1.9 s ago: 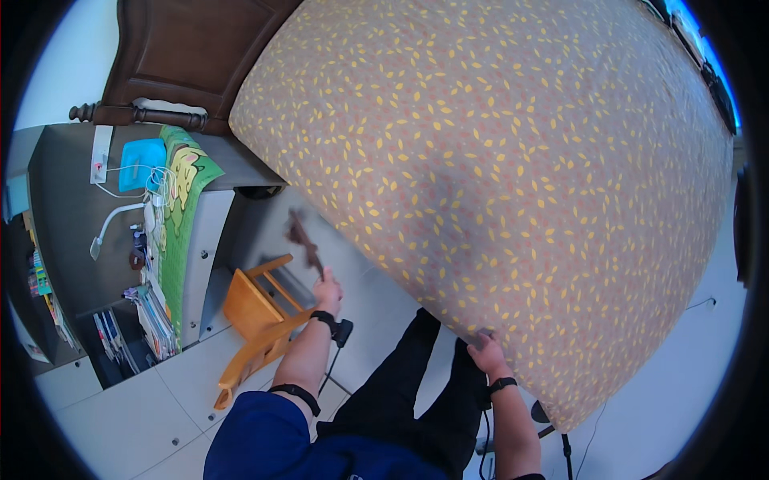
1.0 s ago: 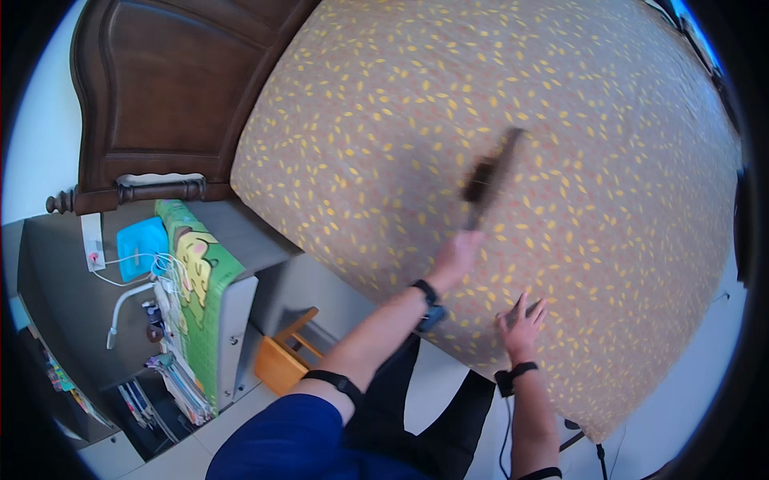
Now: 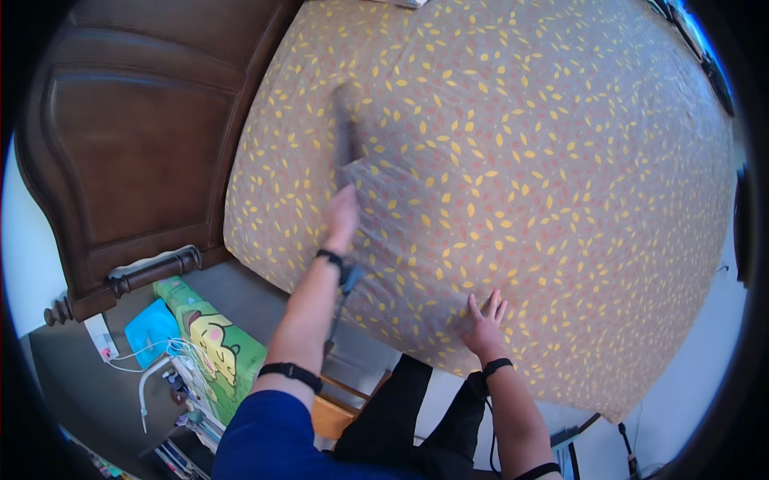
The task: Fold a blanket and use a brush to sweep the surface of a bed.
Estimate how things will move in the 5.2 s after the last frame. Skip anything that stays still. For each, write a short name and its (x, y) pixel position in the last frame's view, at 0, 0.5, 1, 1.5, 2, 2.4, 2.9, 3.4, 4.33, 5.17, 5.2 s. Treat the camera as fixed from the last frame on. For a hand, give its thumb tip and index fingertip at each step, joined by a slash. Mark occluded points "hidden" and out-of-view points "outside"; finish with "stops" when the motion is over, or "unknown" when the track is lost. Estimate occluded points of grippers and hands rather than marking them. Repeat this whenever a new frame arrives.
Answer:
wooden bed brush: (347, 134) (442, 191) (247, 251) (525, 251) (580, 256) (566, 429) (611, 347) (603, 442) (662, 413) (722, 318) (724, 313)
left hand: (362, 197)/(368, 200) (437, 255)/(436, 266) (270, 256)/(285, 268) (495, 304)/(486, 311) (544, 300)/(534, 311) (555, 420)/(540, 423) (595, 356)/(582, 371) (603, 436)/(596, 443) (650, 422)/(642, 427) (716, 326)/(712, 334) (718, 322)/(715, 330)
right hand: (467, 332)/(477, 298) (487, 301)/(497, 269) (429, 359)/(430, 338) (469, 401)/(492, 383) (468, 432)/(476, 424) (485, 465)/(479, 463) outside outside outside (656, 424)/(652, 423) (659, 421)/(655, 421)

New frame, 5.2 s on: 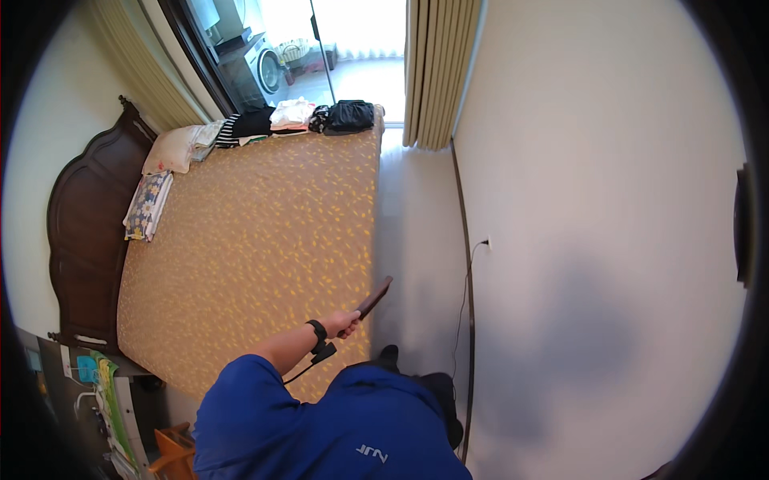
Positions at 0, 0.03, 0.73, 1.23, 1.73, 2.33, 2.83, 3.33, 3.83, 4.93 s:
wooden bed brush: (371, 301) (373, 295) (353, 242) (311, 202) (287, 212) (308, 163) (286, 256) (271, 158) (316, 328) (275, 314)
left hand: (358, 314)/(355, 324) (358, 309)/(356, 319) (342, 257)/(345, 271) (314, 219)/(325, 229) (298, 220)/(312, 233) (318, 173)/(330, 180) (309, 243)/(315, 244) (289, 162)/(293, 164) (321, 316)/(325, 313) (301, 292)/(304, 291)
right hand: (451, 443)/(445, 444) (453, 439)/(447, 440) (500, 280)/(495, 284) (429, 156)/(432, 161) (354, 163)/(346, 161) (349, 157)/(343, 159) (369, 168)/(362, 173) (345, 173)/(331, 175) (352, 175)/(344, 178) (324, 244)/(312, 247)

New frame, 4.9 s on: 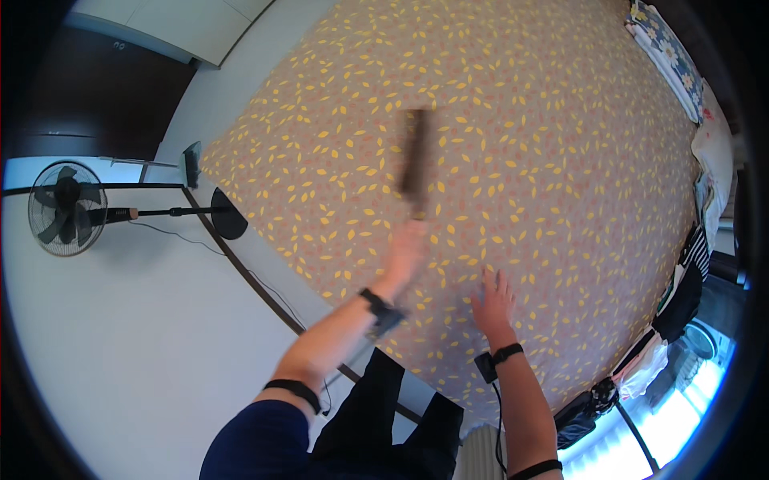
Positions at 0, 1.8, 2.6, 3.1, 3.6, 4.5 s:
wooden bed brush: (417, 166) (278, 112) (242, 138) (533, 189) (262, 79) (592, 298)
left hand: (419, 233)/(422, 236) (283, 158)/(287, 170) (260, 167)/(269, 179) (494, 209)/(485, 215) (270, 95)/(273, 112) (552, 311)/(531, 308)
right hand: (470, 304)/(483, 282) (416, 298)/(433, 276) (413, 257)/(427, 237) (390, 279)/(408, 251) (393, 273)/(409, 249) (439, 414)/(433, 414)

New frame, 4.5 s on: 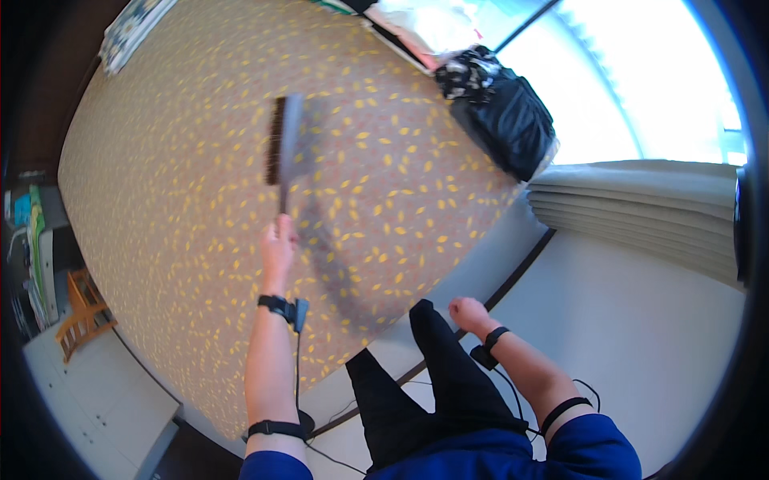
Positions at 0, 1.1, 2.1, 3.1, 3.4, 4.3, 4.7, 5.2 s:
wooden bed brush: (285, 154) (467, 238) (222, 355) (224, 437) (205, 412) (215, 433) (163, 368) (170, 396)
left hand: (286, 216)/(291, 234) (440, 289)/(432, 301) (258, 387)/(269, 382) (256, 462)/(268, 463) outside outside outside (204, 464)/(208, 463)
right hand: (452, 308)/(453, 311) (468, 309)/(468, 308) (349, 362)/(352, 357) (256, 461)/(274, 461) (228, 434)/(238, 437) (215, 437)/(219, 440) (172, 388)/(179, 387) (171, 401)/(176, 401)

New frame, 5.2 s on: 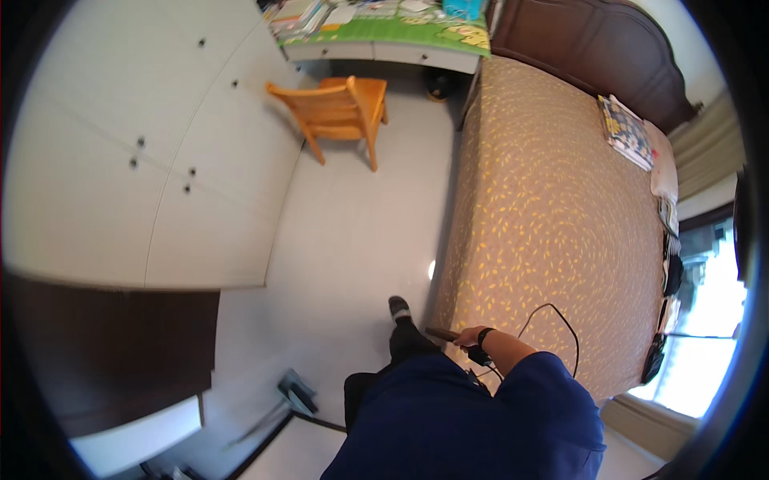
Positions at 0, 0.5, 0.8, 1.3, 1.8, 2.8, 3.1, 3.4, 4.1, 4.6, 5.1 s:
wooden bed brush: (442, 335) (469, 246) (487, 274) (547, 265) (540, 239) stops
leaf-patterned bed sheet: (559, 222) (559, 222) (559, 222) (559, 222) (559, 222) (503, 161) (508, 148) (510, 145) (533, 133) stops
left hand: (332, 408)/(334, 410) (280, 313)/(280, 314) (308, 190)/(303, 194) (441, 120)/(437, 121) (491, 60)/(487, 60) (470, 61)/(467, 60) (511, 52)/(508, 52) (499, 76)/(485, 72) (510, 83)/(509, 82) (493, 79)/(494, 81) (485, 73)/(489, 74)
right hand: (452, 342)/(462, 348) (462, 266)/(456, 282) (475, 284)/(464, 294) (523, 266)/(511, 273) (484, 185)/(479, 185) (451, 165)/(450, 166) (450, 161)/(448, 161) (469, 149)/(462, 145) (503, 134)/(506, 140) (485, 147)/(485, 148) (485, 137)/(491, 140)

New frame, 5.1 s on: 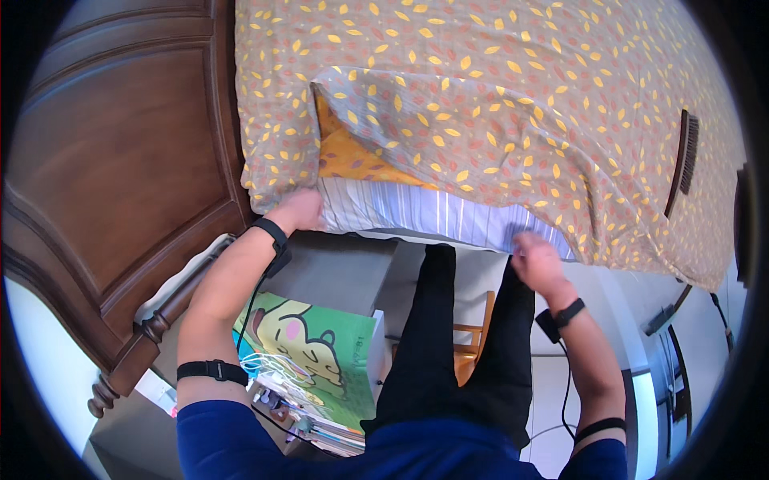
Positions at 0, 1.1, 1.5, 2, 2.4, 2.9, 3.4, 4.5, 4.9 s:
wooden bed brush: (682, 160) (682, 160) (682, 160) (682, 160) (682, 160) (682, 160) (679, 161) (378, 143) (567, 68)
leaf-patterned bed sheet: (481, 108) (441, 125) (439, 117) (439, 112) (534, 77) stops
left hand: (325, 226)/(317, 207) (290, 243)/(285, 237) (283, 222)/(278, 230) (268, 230)/(267, 234) (353, 163)/(346, 143) (455, 212)/(442, 211) (661, 215)/(646, 209) (394, 164)/(413, 182) (555, 134)/(546, 147)
right hand: (520, 254)/(520, 235) (491, 271)/(493, 269) (480, 252)/(480, 215) (512, 212)/(516, 178) (493, 262)/(497, 245) (569, 271)/(574, 262) (617, 272)/(634, 257) (602, 242)/(604, 222) (571, 207)/(581, 173)

